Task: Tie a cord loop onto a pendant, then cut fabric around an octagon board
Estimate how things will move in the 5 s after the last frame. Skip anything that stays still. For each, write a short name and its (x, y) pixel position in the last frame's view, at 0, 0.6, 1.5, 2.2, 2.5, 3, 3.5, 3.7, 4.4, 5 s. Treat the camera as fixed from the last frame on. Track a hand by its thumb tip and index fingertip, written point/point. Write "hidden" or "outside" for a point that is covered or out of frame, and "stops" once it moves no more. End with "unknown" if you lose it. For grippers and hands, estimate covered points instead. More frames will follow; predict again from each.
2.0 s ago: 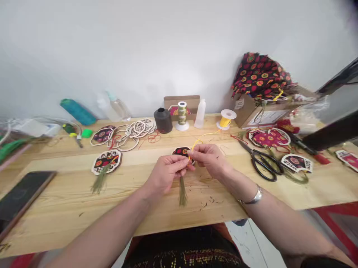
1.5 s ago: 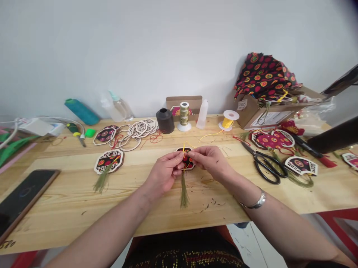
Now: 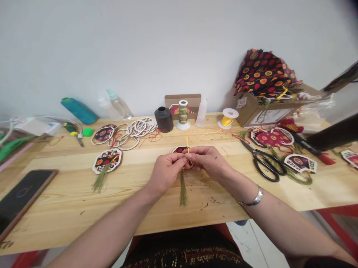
left hand: (189, 158)/(190, 167) (188, 157)/(190, 163) (188, 157)/(191, 163) (185, 161)/(188, 162) (188, 162)/(187, 164) (184, 153)/(188, 154) (189, 157)/(190, 161) (189, 157)/(189, 160) (189, 157)/(190, 161) (189, 159)/(191, 161)
right hand: (185, 154)/(184, 158) (191, 143)/(189, 158) (189, 155)/(188, 159) (189, 154)/(191, 159) (187, 155)/(190, 159) (188, 154)/(190, 158) (188, 154)/(188, 159) (188, 155)/(188, 160) (188, 156)/(188, 158) (186, 157)/(188, 160)

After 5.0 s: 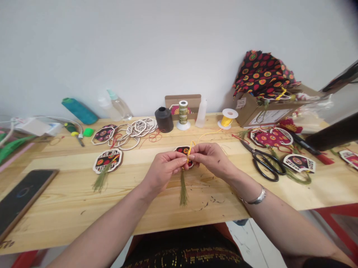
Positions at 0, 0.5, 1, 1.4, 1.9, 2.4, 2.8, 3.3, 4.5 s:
yellow cord loop: (189, 153) (189, 152) (188, 153) (189, 153) (189, 152) (192, 153) (196, 146) (196, 144) (187, 154)
left hand: (189, 159)/(191, 161) (188, 158)/(191, 163) (187, 159)/(193, 163) (189, 158)/(192, 160) (189, 158)/(191, 162) (188, 161)/(188, 166) (186, 161)/(186, 165) (187, 161)/(188, 164) (184, 157)/(183, 159)
right hand: (186, 156)/(188, 160) (186, 154)/(189, 159) (187, 154)/(188, 158) (187, 153)/(190, 158) (188, 151)/(189, 159) (194, 144)/(199, 151) (205, 133)/(211, 141) (206, 132)/(209, 135) (198, 148)/(191, 152)

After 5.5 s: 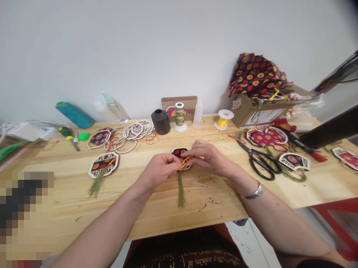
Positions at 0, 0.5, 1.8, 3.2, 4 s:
yellow cord loop: (185, 162) (184, 162) (186, 167) (189, 163) (177, 149)
left hand: (184, 166)/(181, 168) (185, 164)/(183, 169) (185, 169)/(186, 172) (186, 166)/(188, 166) (177, 153)/(178, 154)
right hand: (187, 161)/(181, 158) (187, 160)/(187, 162) (187, 164)/(185, 167) (190, 163)/(189, 166) (198, 137)/(198, 149)

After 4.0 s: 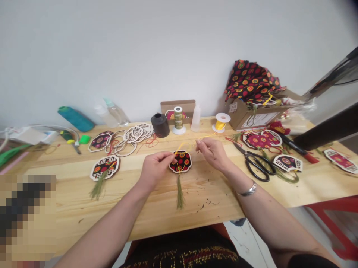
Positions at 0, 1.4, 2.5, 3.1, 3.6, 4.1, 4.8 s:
yellow cord loop: (176, 153) (169, 145) (178, 148) (181, 150) stops
left hand: (176, 157)/(176, 157) (171, 149)/(170, 150) (179, 153)/(178, 154) (180, 156)/(178, 159) (181, 156)/(183, 158) (178, 159)/(181, 160) (180, 159)/(180, 155)
right hand: (196, 141)/(196, 152) (210, 152)/(207, 155) (179, 153)/(176, 154) (180, 153)/(177, 150) (179, 153)/(181, 156) (178, 153)/(182, 158) (179, 152)/(183, 158)

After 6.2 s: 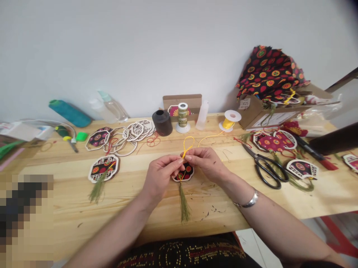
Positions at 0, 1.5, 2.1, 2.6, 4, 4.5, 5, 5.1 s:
right hand: (186, 157)/(184, 163) (186, 157)/(190, 164) (184, 158)/(187, 164) (192, 146)/(190, 149) (186, 157)/(187, 163) (185, 159)/(186, 163) (190, 147)/(189, 158) (187, 152)/(187, 160)

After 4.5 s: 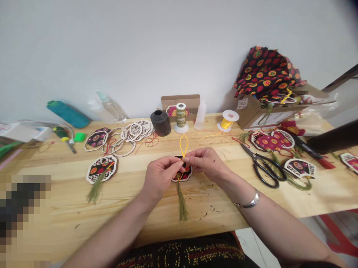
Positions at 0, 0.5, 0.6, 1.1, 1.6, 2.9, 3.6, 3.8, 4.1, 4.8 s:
yellow cord loop: (183, 154) (182, 155) (181, 154) (183, 153) (186, 154) (177, 156) (178, 155) (180, 159) (184, 160) (185, 162)
left hand: (184, 163)/(184, 165) (182, 161)/(183, 163) (181, 160)/(182, 162) (182, 162)/(184, 163) (182, 165)/(187, 164) (182, 159)/(183, 164) (175, 155)/(173, 142) (178, 161)/(181, 147) (180, 162)/(190, 154) (179, 162)/(187, 163)
right hand: (183, 159)/(184, 163) (188, 147)/(187, 158) (185, 152)/(185, 160) (181, 160)/(180, 160) (182, 158)/(185, 162) (179, 163)/(184, 168) (186, 159)/(186, 165) stops

